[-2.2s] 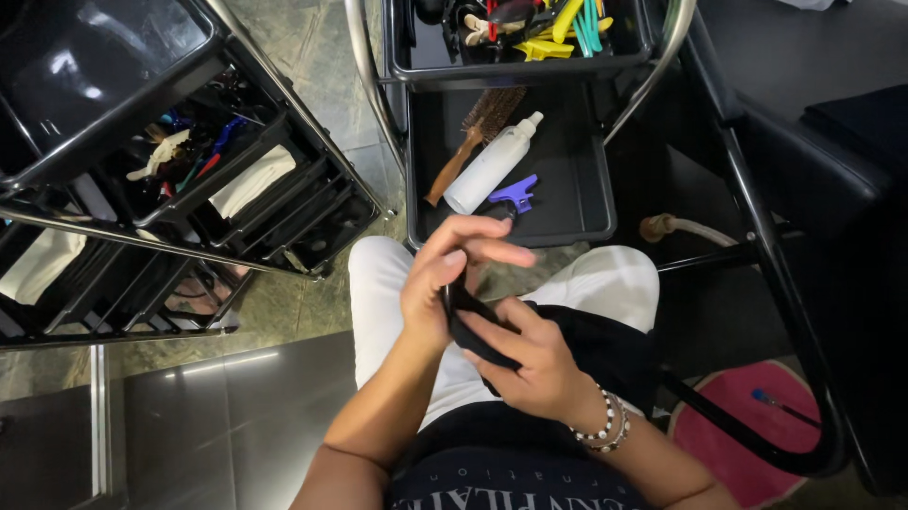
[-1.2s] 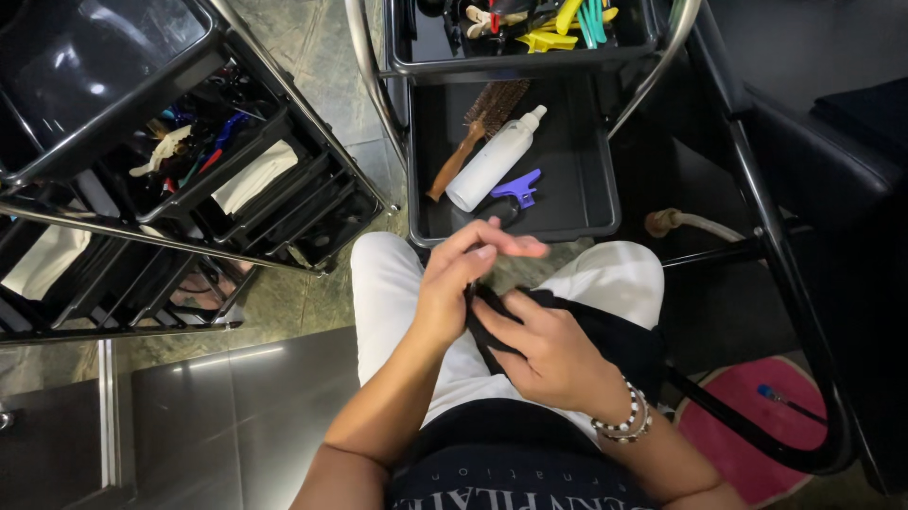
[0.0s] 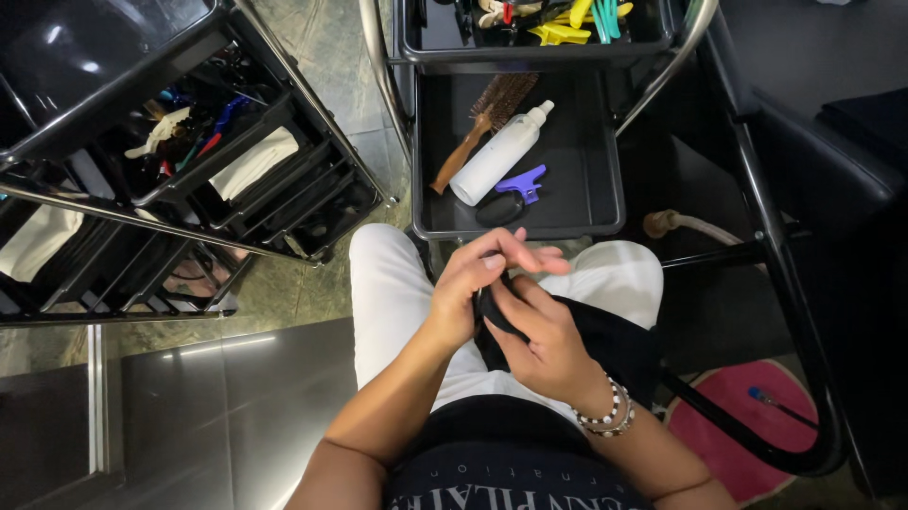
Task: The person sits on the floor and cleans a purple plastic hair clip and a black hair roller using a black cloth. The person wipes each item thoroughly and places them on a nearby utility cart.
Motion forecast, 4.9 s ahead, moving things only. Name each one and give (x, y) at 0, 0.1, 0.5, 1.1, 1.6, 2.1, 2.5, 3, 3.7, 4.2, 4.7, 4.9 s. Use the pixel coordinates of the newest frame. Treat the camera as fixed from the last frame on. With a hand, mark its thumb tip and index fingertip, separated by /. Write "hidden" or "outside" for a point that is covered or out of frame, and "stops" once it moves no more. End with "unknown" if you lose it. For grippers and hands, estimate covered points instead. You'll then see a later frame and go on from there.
black cloth: (603, 343) (602, 342) (602, 342) (602, 341) (609, 344) (600, 335) (614, 342) (605, 340) (605, 340) (544, 304) (530, 260) (531, 266)
smooth black oval piece: (485, 297) (476, 297) (475, 299) (471, 296) (496, 284) (489, 286) (503, 289) (484, 297) (490, 290) (443, 255) (544, 291) (547, 277)
left hand: (502, 257)/(535, 270) (492, 253)/(527, 270) (491, 257)/(528, 275) (483, 252)/(519, 267) (493, 260)/(539, 253) (502, 271)/(530, 268) (507, 269)/(544, 276) (501, 260)/(528, 265) (500, 257)/(530, 267) (431, 202)/(440, 206) (514, 292)/(538, 251) (517, 280)/(550, 215)
right hand: (486, 312)/(475, 277) (479, 325)/(468, 288) (479, 326)/(462, 285) (479, 342)/(463, 309) (496, 320)/(479, 284) (501, 359)/(481, 314) (503, 335)/(490, 281) (489, 350)/(479, 292) (482, 326)/(478, 280) (512, 307)/(508, 267) (578, 255)/(566, 210) (571, 275)/(583, 219)

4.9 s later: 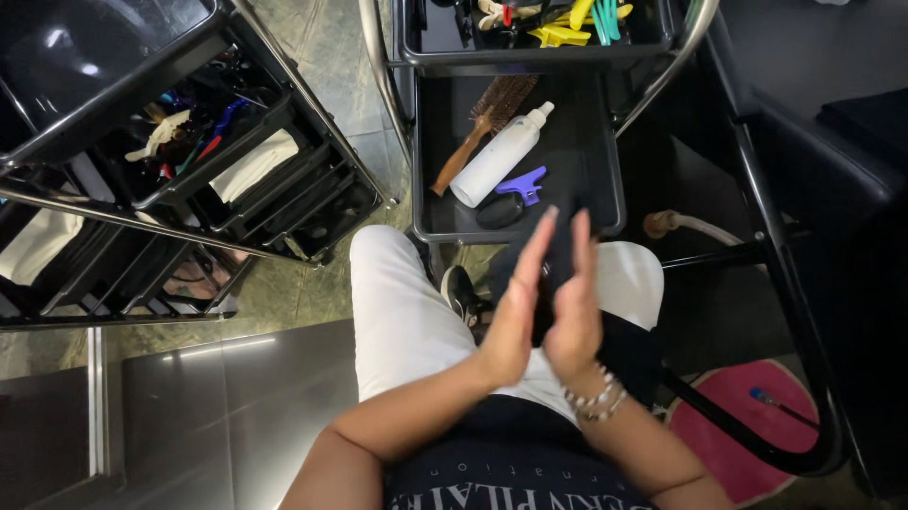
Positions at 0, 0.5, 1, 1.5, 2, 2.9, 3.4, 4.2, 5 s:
black cloth: (532, 269) (538, 246) (540, 267) (513, 288) (525, 285) (594, 338) (601, 345) (601, 348) (561, 272)
smooth black oval piece: (548, 280) (578, 296) (566, 260) (566, 287) (568, 307) (484, 295) (486, 288) (488, 277) (523, 279)
left hand: (518, 284)/(551, 219) (553, 343)/(581, 247) (565, 303)/(568, 229) (565, 345)/(567, 241) (584, 316)/(588, 265) (494, 246)/(542, 253) (498, 246)/(535, 254) (486, 257)/(513, 271) (503, 257)/(536, 240)
right hand: (572, 278)/(583, 222) (603, 246)/(586, 223) (573, 281)/(590, 232) (596, 248)/(600, 234) (602, 247)/(612, 251) (482, 333)/(472, 312) (488, 327)/(487, 290) (483, 341)/(495, 276) (521, 270)/(518, 242)

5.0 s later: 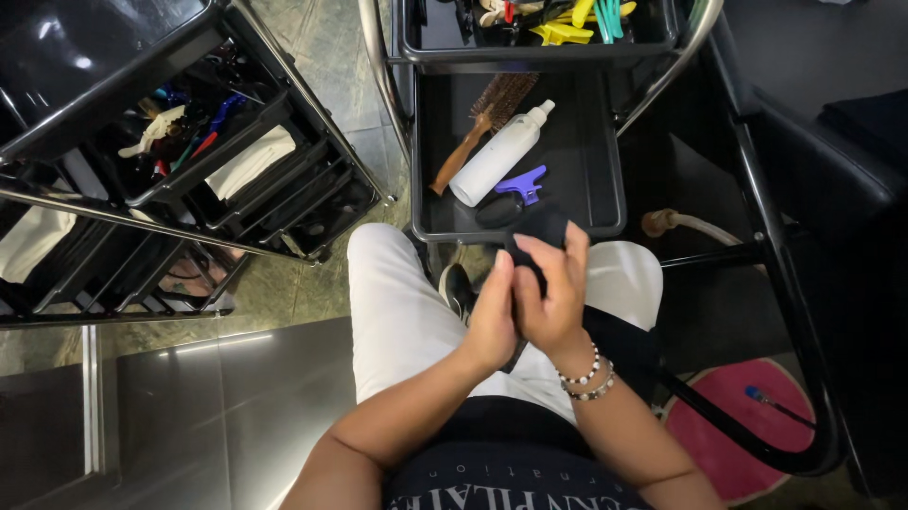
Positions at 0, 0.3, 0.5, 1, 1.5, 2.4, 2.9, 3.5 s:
black cloth: (560, 269) (547, 284) (555, 290) (569, 311) (558, 280) (596, 235) (583, 273) (671, 362)
smooth black oval piece: (522, 276) (537, 270) (542, 276) (554, 272) (521, 192) hidden hidden hidden
smooth black oval piece: (498, 210) (498, 210) (498, 210) (498, 210) hidden hidden hidden (526, 250)
left hand: (502, 254)/(535, 237) (537, 270)/(554, 240) (554, 292)/(562, 264) (564, 293)/(567, 259) (528, 183)/(536, 166) outside (580, 208)/(586, 168) (525, 222)/(544, 246)
right hand: (520, 267)/(518, 238) (550, 250)/(537, 244) (561, 239)/(556, 244) (590, 218)/(573, 239) (548, 192)/(564, 169) (642, 74)/(688, 22) (594, 174)/(602, 147) (519, 329)/(516, 273)

